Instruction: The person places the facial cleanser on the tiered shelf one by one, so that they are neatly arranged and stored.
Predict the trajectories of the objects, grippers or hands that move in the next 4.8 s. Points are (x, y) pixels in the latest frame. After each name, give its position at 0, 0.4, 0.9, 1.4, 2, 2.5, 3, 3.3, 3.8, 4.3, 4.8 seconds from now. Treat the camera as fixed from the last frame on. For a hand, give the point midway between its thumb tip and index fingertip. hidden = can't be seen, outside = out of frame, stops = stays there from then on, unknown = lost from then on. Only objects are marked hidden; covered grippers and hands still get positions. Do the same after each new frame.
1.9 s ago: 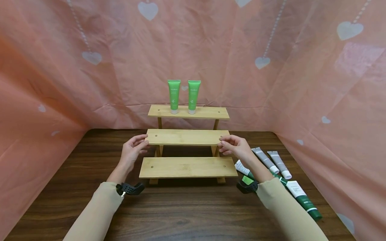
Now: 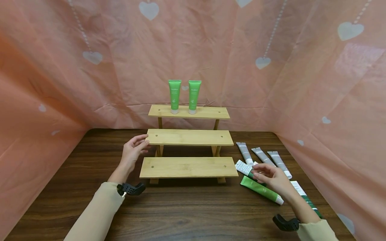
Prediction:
light green cleanser tube: (261, 189) (261, 189) (261, 189) (260, 188) (260, 188) (261, 190) (259, 194) (258, 193) (260, 189) (260, 182) (257, 175)
right hand: (256, 171) (261, 178) (262, 185) (261, 188) (263, 188) (262, 190) (259, 192) (258, 190) (258, 184) (258, 176) (256, 169)

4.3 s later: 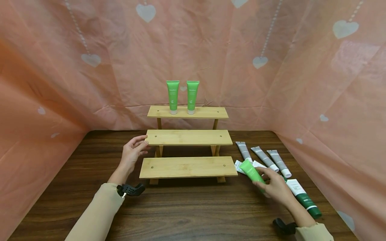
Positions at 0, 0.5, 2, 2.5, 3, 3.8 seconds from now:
light green cleanser tube: (255, 176) (252, 170) (242, 148) (237, 139) (229, 133) (222, 116)
right hand: (257, 175) (255, 168) (247, 147) (242, 137) (234, 131) (227, 116)

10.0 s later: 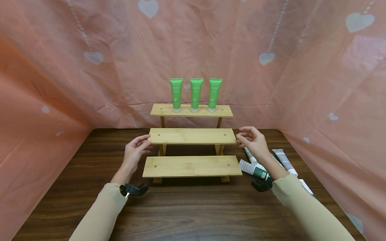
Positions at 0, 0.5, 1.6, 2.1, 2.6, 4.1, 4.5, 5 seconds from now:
white and dark green cleanser tube: (256, 171) (256, 171) (256, 171) (256, 172) (257, 173) (261, 170) (262, 169) (262, 163)
right hand: (242, 133) (250, 141) (258, 162) (256, 168) (254, 171) (261, 164) (263, 161) (264, 155)

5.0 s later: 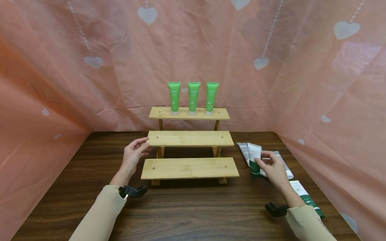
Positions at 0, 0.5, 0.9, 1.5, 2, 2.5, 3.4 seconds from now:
white and dark green cleanser tube: (255, 160) (253, 154) (250, 148) (239, 140) (223, 137) (208, 136) (185, 129)
right hand: (260, 156) (260, 151) (258, 144) (246, 138) (231, 134) (215, 132) (193, 125)

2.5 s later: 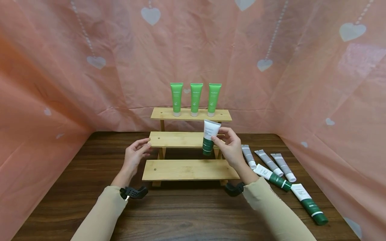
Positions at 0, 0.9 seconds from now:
white and dark green cleanser tube: (210, 137) (187, 130)
right hand: (217, 134) (194, 126)

